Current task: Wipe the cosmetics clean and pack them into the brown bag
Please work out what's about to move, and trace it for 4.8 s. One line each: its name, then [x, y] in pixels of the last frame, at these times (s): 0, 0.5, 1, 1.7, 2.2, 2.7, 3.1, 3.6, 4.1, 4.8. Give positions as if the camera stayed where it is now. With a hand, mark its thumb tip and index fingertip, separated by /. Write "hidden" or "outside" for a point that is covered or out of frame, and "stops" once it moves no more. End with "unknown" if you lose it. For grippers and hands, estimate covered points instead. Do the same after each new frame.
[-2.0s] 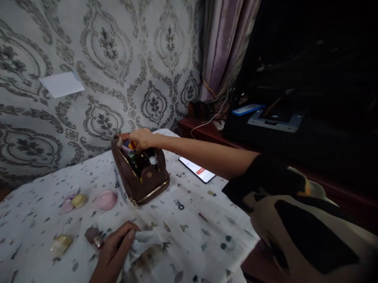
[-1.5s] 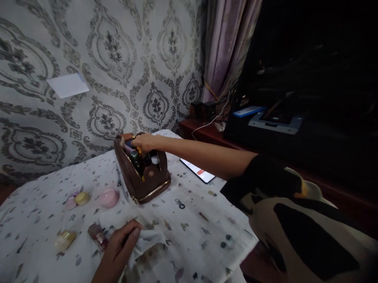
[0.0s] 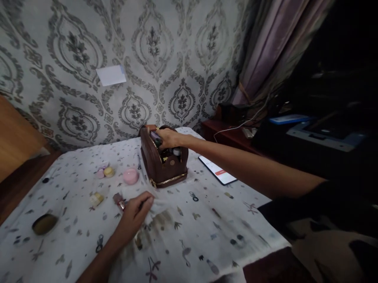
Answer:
white wipe: [148, 216] [135, 177] [140, 190] [144, 189] [140, 224] [134, 233] [148, 228] [143, 225] [142, 203] [145, 194]
large pink jar: [131, 176] [137, 183] [145, 192] [147, 207] [146, 208] [149, 209] [154, 199] [150, 196] [152, 200] [150, 204]
left hand: [152, 197]/[151, 208] [137, 177]/[137, 167] [145, 190]/[145, 176] [141, 196]/[144, 189] [140, 197]/[143, 195] [137, 191]/[142, 194] [154, 202]/[151, 183] [145, 194]/[148, 188] [154, 201]/[150, 187] [151, 201]/[151, 188]
right hand: [160, 150]/[157, 139] [149, 173]/[143, 169] [142, 212]/[142, 189] [146, 219]/[143, 193] [143, 221]/[144, 190] [142, 223]/[144, 193] [149, 208]/[151, 188] [145, 212]/[154, 189] [143, 219]/[149, 187] [145, 216]/[147, 192]

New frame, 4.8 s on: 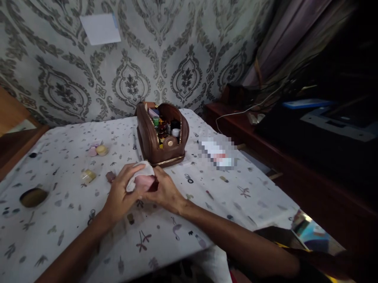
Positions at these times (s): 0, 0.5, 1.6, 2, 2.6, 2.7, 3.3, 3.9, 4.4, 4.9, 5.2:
white wipe: [139, 173] [136, 170] [146, 184] [154, 186] [155, 190] [155, 190] [159, 196] [164, 201] [161, 201] [151, 200] [139, 197]
large pink jar: [145, 182] [143, 179] [153, 163] [170, 124] [166, 124] [166, 124] [164, 128] stops
left hand: [145, 180]/[146, 167] [137, 173]/[140, 163] [145, 187]/[147, 168] [144, 184]/[151, 185] [147, 186]/[152, 194] [149, 188]/[152, 196] [151, 192]/[156, 188] [153, 197]/[155, 188] [155, 193]/[156, 202] [143, 184]/[136, 195] [127, 173]/[128, 182]
right hand: [139, 194]/[142, 171] [142, 183]/[142, 166] [149, 176]/[157, 152] [168, 135]/[172, 114] [165, 126]/[169, 120] [166, 128]/[169, 120] [166, 129]/[165, 122] [164, 126]/[164, 122] [169, 118]/[172, 124] [141, 165]/[160, 176] [127, 163]/[142, 177]

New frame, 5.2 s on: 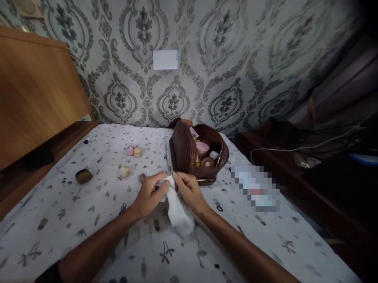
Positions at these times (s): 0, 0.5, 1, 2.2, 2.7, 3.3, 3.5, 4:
white wipe: [177, 208] [153, 196] hidden [159, 191] [161, 199] [162, 191] [165, 196] [161, 196]
olive bottle with black cap: [84, 176] [84, 176] [85, 172] [170, 184] [169, 187] [171, 181] [169, 182] [173, 184]
left hand: [169, 181]/[167, 189] [155, 169]/[155, 169] [97, 167]/[89, 166] [160, 179]/[165, 175] [158, 173]/[164, 171] [164, 192]/[164, 168] [168, 194]/[170, 171] [165, 192]/[166, 174]
right hand: [172, 173]/[180, 189] [164, 182]/[168, 197] [163, 184]/[167, 199] [164, 192]/[166, 177] [172, 186]/[164, 181] [177, 178]/[169, 179] [170, 187]/[170, 181] [169, 191]/[174, 178]

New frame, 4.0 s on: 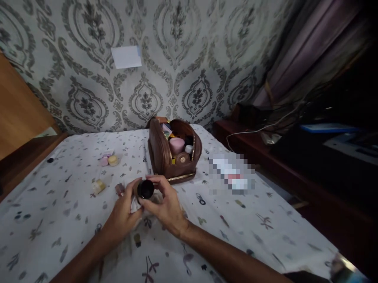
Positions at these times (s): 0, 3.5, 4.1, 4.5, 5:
white wipe: [136, 206] hidden hidden hidden [143, 212]
olive bottle with black cap: [145, 189] hidden [180, 152] [180, 152] hidden
right hand: [141, 198]/[146, 182] [176, 146]/[176, 149] [194, 156]/[188, 157] [197, 156]/[191, 161] [165, 188]/[180, 201]

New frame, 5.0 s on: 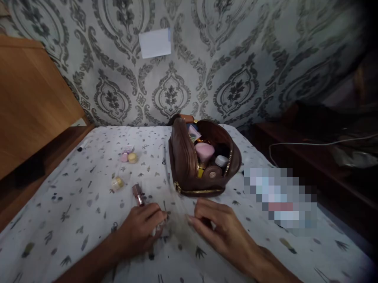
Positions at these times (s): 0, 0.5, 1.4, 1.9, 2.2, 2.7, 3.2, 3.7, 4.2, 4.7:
white wipe: [159, 230] [131, 188] [130, 182] [154, 229] [149, 235] [155, 232] [145, 236] [158, 265] [165, 255] [169, 245]
small jar with yellow lid: [132, 157] [132, 157] [137, 162] [159, 209] [156, 218] [158, 208] [155, 213] [160, 210] [217, 155] [210, 164]
left hand: [162, 220]/[167, 219] [128, 176]/[133, 174] [140, 164]/[144, 157] [159, 201]/[157, 206] [155, 198]/[153, 204] [151, 194]/[155, 199] [156, 199]/[154, 206] [166, 219]/[167, 218] [172, 222]/[173, 232] [174, 225]/[173, 238]
right hand: [189, 212]/[206, 232] [158, 196]/[165, 214] [160, 207]/[162, 203] [156, 226]/[151, 199] [150, 237]/[150, 212] [150, 227]/[156, 205] [149, 235]/[148, 211] [154, 227]/[159, 196] [212, 162]/[215, 147] [210, 164]/[210, 166]

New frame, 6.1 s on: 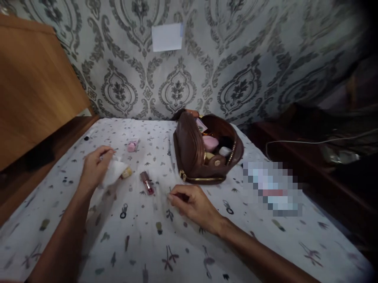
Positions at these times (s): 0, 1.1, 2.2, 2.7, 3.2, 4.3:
white wipe: [113, 171] [157, 210] [158, 216] [152, 214] [147, 212] [145, 206]
small jar with yellow lid: [126, 172] [160, 196] [170, 191] [164, 196] [161, 197] [157, 181]
left hand: [115, 151]/[117, 153] [165, 181]/[155, 193] [163, 180]/[173, 189] unknown
right hand: [170, 196]/[173, 206] [156, 214]/[159, 203] [163, 196]/[164, 178] [159, 206]/[159, 184] [164, 211]/[163, 183] [156, 176]/[156, 174]

